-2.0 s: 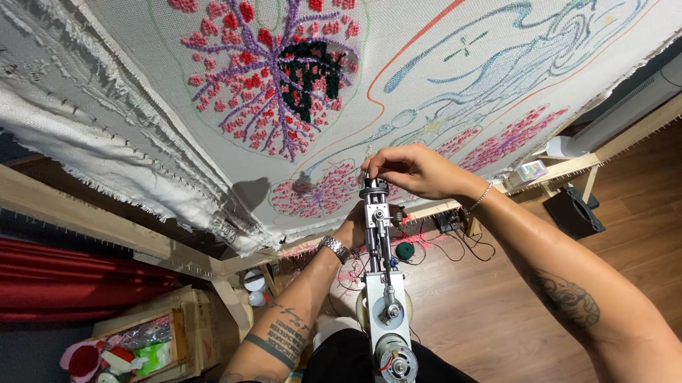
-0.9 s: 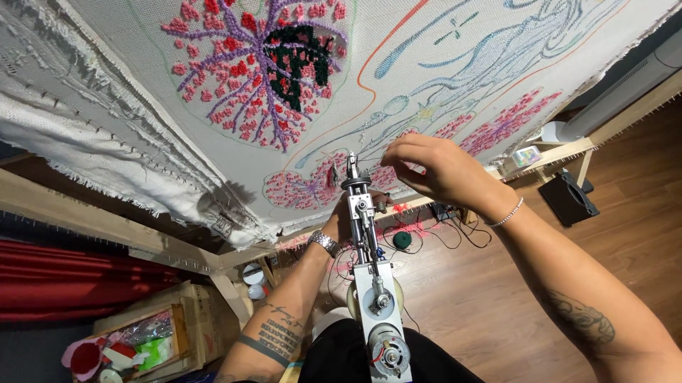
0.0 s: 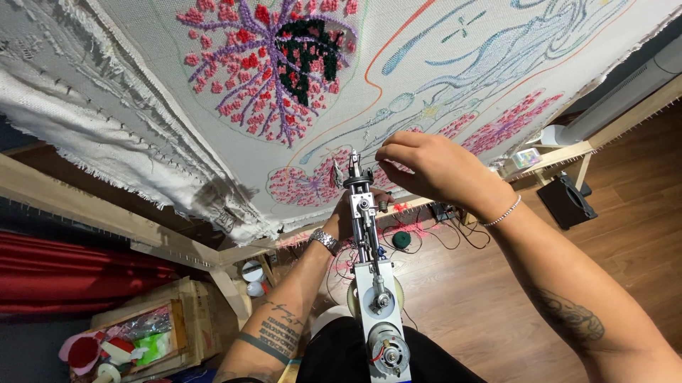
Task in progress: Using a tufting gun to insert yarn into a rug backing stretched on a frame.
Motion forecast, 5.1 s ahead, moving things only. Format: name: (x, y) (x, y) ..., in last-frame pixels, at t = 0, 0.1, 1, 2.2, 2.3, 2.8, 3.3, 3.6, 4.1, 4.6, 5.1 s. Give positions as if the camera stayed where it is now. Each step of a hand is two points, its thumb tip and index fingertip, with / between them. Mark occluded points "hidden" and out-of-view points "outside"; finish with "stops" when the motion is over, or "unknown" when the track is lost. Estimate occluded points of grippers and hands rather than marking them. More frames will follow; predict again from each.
tufting gun: (374, 277) (374, 277) (376, 277) (377, 273) (378, 274) (375, 270) (376, 265) stops
left hand: (382, 201)/(386, 197) (381, 200)/(386, 196) (386, 201)/(389, 201) (365, 188)/(374, 209) (368, 187)/(387, 193) (372, 188)/(386, 191) (373, 183)/(387, 192) (369, 180)/(382, 188) (370, 183)/(383, 190) (370, 183)/(391, 195) (380, 193)/(384, 197)
right hand: (386, 175)/(381, 160) (383, 168)/(379, 155) (385, 178)/(376, 152) (403, 177)/(396, 167) (404, 192)/(386, 174) (405, 196)/(395, 199) (398, 220)/(392, 218) (397, 215)/(389, 219) (400, 215)/(390, 223) (396, 215)/(388, 222) (390, 205)/(388, 191)

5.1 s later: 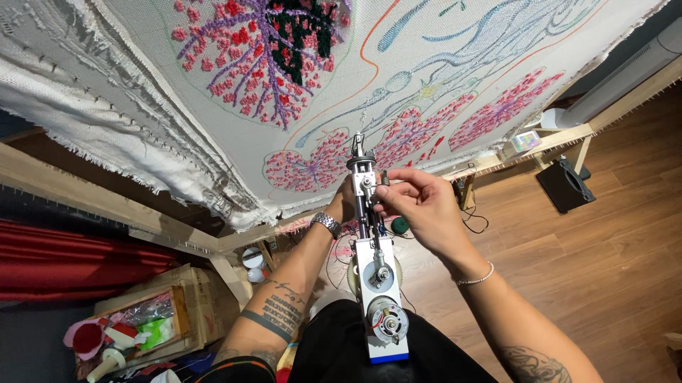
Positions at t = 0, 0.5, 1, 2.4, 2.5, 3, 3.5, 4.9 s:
dark green yarn strand: (383, 185) (391, 159) (394, 173) (397, 202) (397, 202) (398, 199) (394, 200) (376, 205)
wire yarn threader with tassel: hidden hidden hidden hidden hidden (358, 151) (359, 147) (337, 151)
left hand: (375, 179)/(380, 183) (371, 172)/(381, 175) (381, 178)/(400, 168) (385, 196)/(388, 187) (388, 200)/(399, 183) (379, 176)/(387, 183) (383, 178)/(397, 176) (367, 178)/(383, 176)
right hand: (386, 189)/(383, 176) (396, 140)/(391, 143) (396, 158)/(399, 160) (378, 103)/(351, 146) (374, 107)/(352, 151) (398, 92)/(359, 122) (398, 156)/(370, 152) (399, 167)/(389, 168)

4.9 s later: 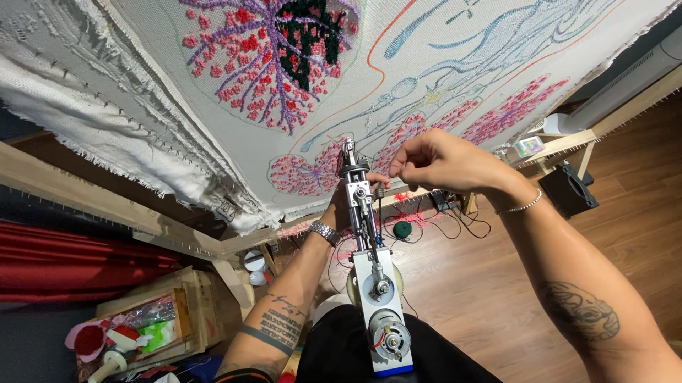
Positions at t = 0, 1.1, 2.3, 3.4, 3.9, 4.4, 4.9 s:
dark green yarn strand: (380, 211) (378, 162) (386, 176) (406, 186) (395, 188) (414, 179) (406, 191)
wire yarn threader with tassel: (343, 157) (344, 149) hidden (442, 204) (427, 237) (413, 232) (436, 243)
left hand: (371, 183)/(386, 181) (368, 173)/(377, 176) (383, 182)/(396, 185) (379, 176)/(399, 173) (381, 179)/(396, 185) (377, 177)/(389, 183) (380, 172)/(401, 177)
right hand: (404, 173)/(394, 174) (382, 161)/(388, 154) (375, 140)/(355, 146) (426, 189)/(422, 190) (408, 197)/(405, 198) (454, 179)/(450, 179) (426, 194)/(420, 195)

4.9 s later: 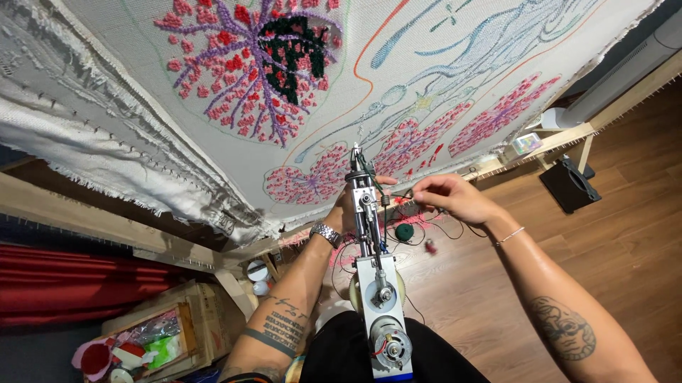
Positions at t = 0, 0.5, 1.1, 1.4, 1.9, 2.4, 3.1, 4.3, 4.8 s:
dark green yarn strand: (399, 195) (397, 191) (392, 192) (396, 187) (387, 197) (368, 195) (376, 183) (386, 188) (390, 192)
wire yarn threader with tassel: (430, 246) hidden hidden hidden hidden (418, 221) hidden hidden hidden
left hand: (371, 176)/(393, 180) (382, 186)/(395, 186) (374, 182)/(387, 190) (368, 181)/(379, 194) (363, 181)/(379, 192) (367, 189)/(379, 193) (366, 177)/(389, 190) (374, 174)/(390, 187) (378, 182)/(388, 186)
right hand: (419, 197)/(413, 198) (409, 197)/(407, 197) (401, 197)/(395, 194) (420, 176)/(409, 174) (454, 150)/(441, 152) (473, 148)/(461, 149) (430, 159)/(417, 156) (401, 177)/(391, 184) (405, 179)/(392, 184)

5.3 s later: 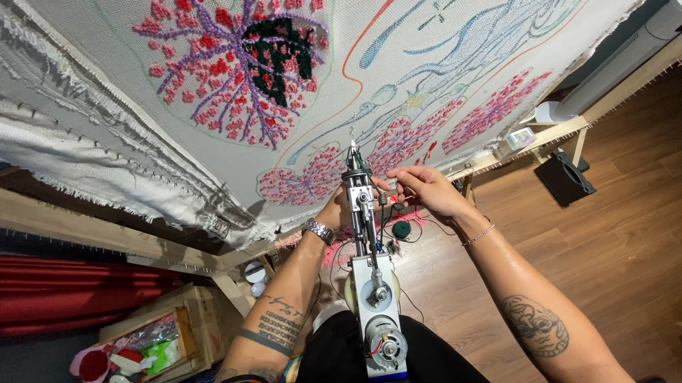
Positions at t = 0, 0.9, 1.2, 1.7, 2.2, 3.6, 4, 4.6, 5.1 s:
tufting gun: (371, 268) (372, 268) (373, 268) (370, 270) (366, 267) (362, 249) (360, 230) (339, 235) (346, 230)
dark green yarn strand: (384, 189) (381, 188) (383, 190) (377, 192) (377, 192) (349, 178) (374, 177) (421, 192) (437, 191)
wire yarn threader with tassel: (392, 247) hidden hidden hidden (440, 234) (387, 128) stops
left hand: (370, 181)/(380, 190) (367, 186)/(374, 190) (368, 186)/(377, 189) (367, 180)/(375, 189) (361, 179)/(370, 186) (330, 181)/(336, 182) (318, 178)/(314, 174) (304, 171)/(311, 170) (307, 174)/(316, 175)
right hand: (400, 173)/(387, 178) (400, 173)/(386, 175) (398, 183)/(385, 184) (392, 198)/(381, 197) (418, 190)/(412, 188) (358, 205)/(353, 202) (419, 202)/(422, 207) (504, 222)/(516, 230) (532, 223)/(541, 228)

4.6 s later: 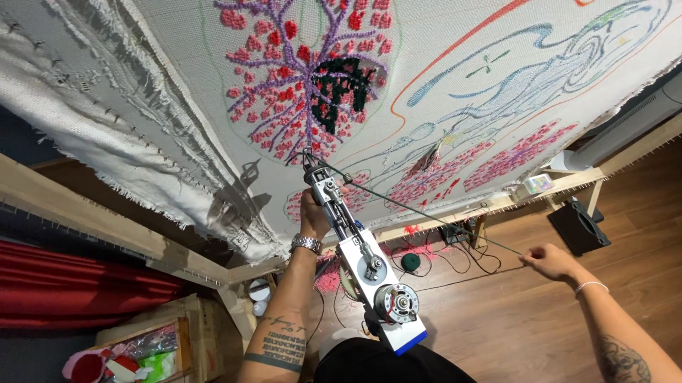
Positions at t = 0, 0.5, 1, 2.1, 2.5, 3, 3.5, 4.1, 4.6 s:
tufting gun: (362, 253) (369, 249) (372, 246) (445, 199) (460, 197) (482, 200) (507, 190) (498, 180) (471, 166)
dark green yarn strand: (437, 219) (451, 219) (373, 196) (376, 220) (386, 215) (395, 217) (391, 219) (392, 208) (381, 199)
left hand: (336, 187)/(342, 186) (337, 191)/(345, 192) (341, 192)/(349, 191) (374, 198)/(376, 191) (391, 189)/(390, 192) (407, 196)/(402, 198) (425, 177)/(410, 184) (421, 162)/(417, 169) (410, 146)/(399, 155)
right hand: (518, 258)/(529, 267) (545, 262)/(554, 268) (530, 249)/(534, 258) (478, 256)/(463, 242) (486, 251)/(476, 239) (497, 250)/(494, 247) (516, 257)/(507, 236) (511, 245)/(507, 233) (475, 231)/(477, 218)

